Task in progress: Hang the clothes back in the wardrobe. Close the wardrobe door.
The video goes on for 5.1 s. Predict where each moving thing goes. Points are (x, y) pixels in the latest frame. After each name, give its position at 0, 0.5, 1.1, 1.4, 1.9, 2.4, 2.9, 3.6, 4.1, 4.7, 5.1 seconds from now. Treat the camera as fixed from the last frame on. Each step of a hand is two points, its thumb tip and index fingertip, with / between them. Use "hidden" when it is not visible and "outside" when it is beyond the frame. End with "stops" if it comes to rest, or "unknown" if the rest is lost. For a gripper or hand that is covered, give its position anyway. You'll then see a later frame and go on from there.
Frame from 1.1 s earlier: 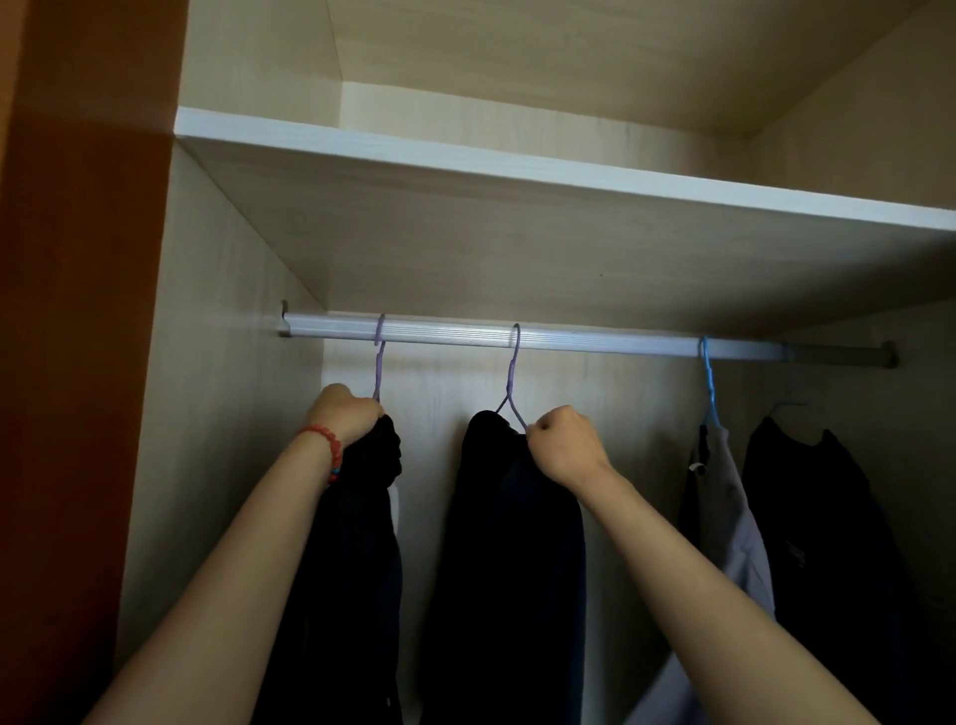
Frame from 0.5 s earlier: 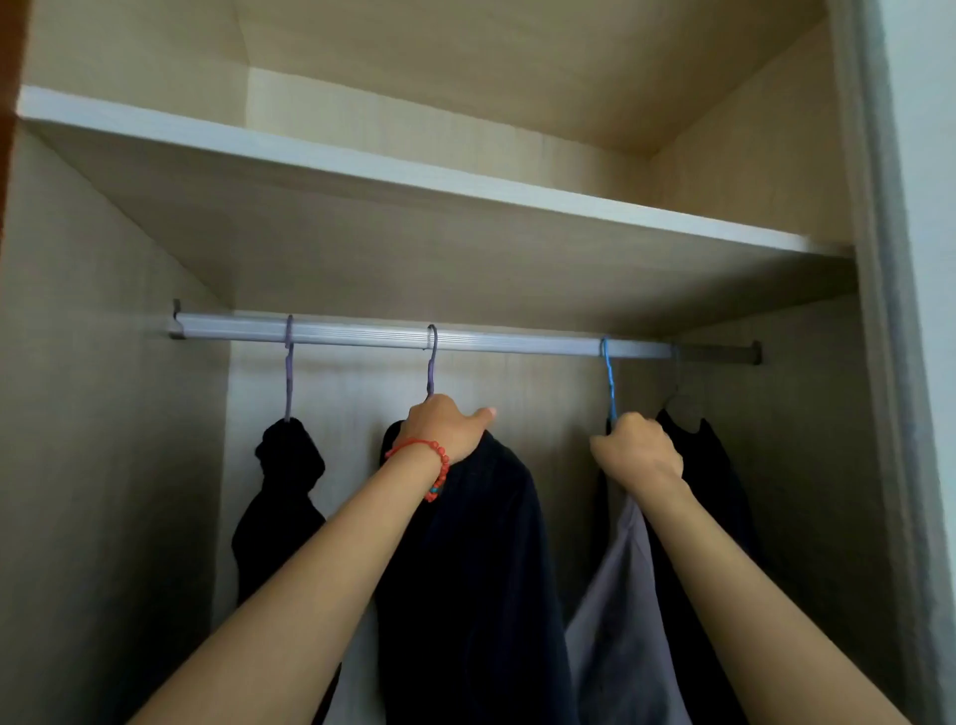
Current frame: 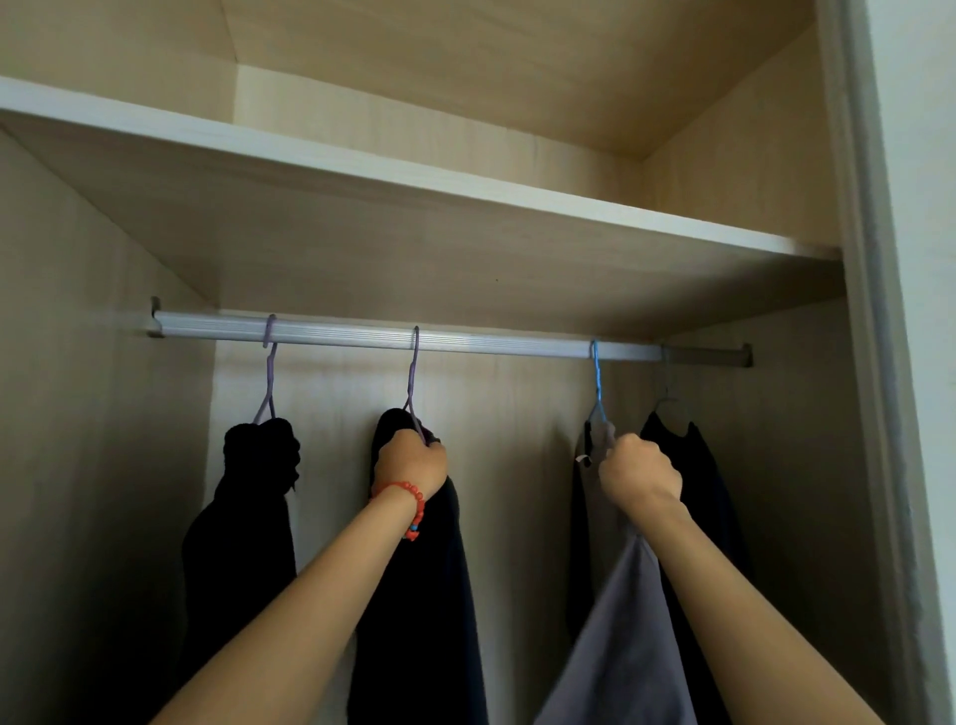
navy garment on purple hanger: (420, 580) (413, 576) (429, 575) (423, 575) (418, 575) (419, 580) (423, 648) (423, 648) (423, 648) (423, 648) hidden
gray T-shirt on blue hanger: (620, 580) (571, 573) (564, 575) (562, 574) (583, 577) (592, 589) (606, 618) (606, 618) (606, 618) hidden hidden
white sliding wardrobe door: (919, 329) (919, 329) (919, 329) (919, 329) (919, 329) (919, 329) (919, 329) outside outside hidden hidden
left hand: (434, 439)/(432, 448) (427, 435)/(423, 449) (431, 434)/(429, 448) (427, 434)/(428, 449) (429, 435)/(425, 449) (439, 460)/(434, 465) (454, 514)/(409, 449) (463, 548)/(447, 488) (458, 592)/(438, 525) outside/(35, 546) outside
right hand: (611, 449)/(621, 440) (581, 453)/(588, 470) (590, 452)/(596, 468) (590, 453)/(593, 471) (601, 458)/(602, 479) (590, 463)/(598, 486) (807, 486)/(806, 449) (887, 519)/(952, 485) (809, 529)/(884, 491) (517, 590)/(607, 522) (165, 681)/(318, 561)

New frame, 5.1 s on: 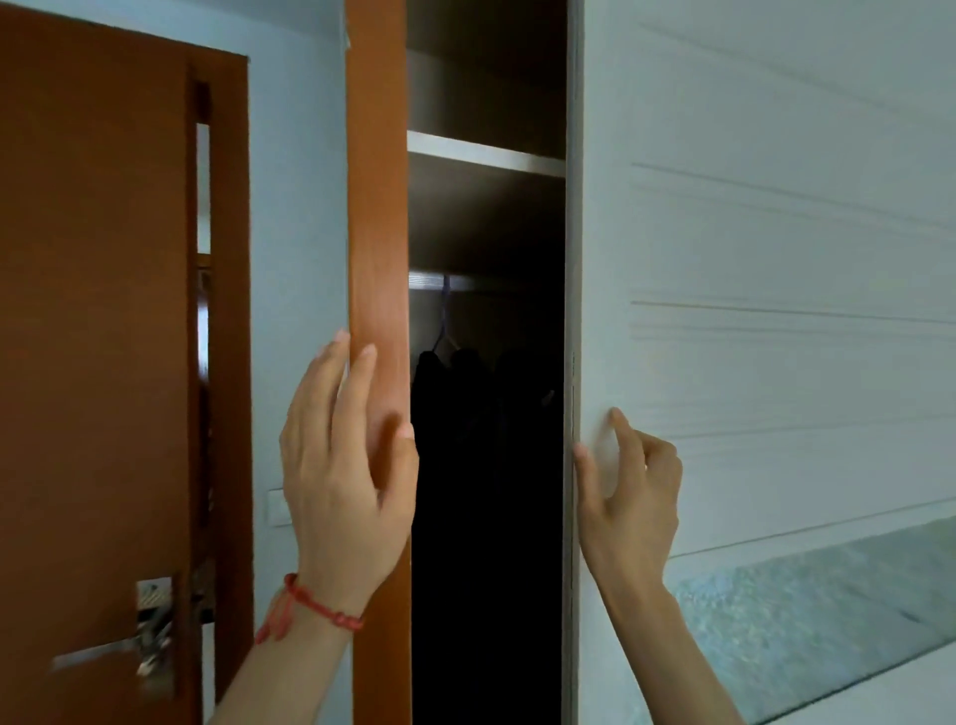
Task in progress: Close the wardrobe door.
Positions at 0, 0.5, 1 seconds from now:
white sliding wardrobe door: (765, 359) (656, 342) (645, 355)
left hand: (405, 411)/(369, 338) (382, 431)/(351, 365) (379, 433)/(346, 370)
right hand: (580, 442)/(614, 403) (455, 470)/(472, 421) (445, 473)/(460, 425)

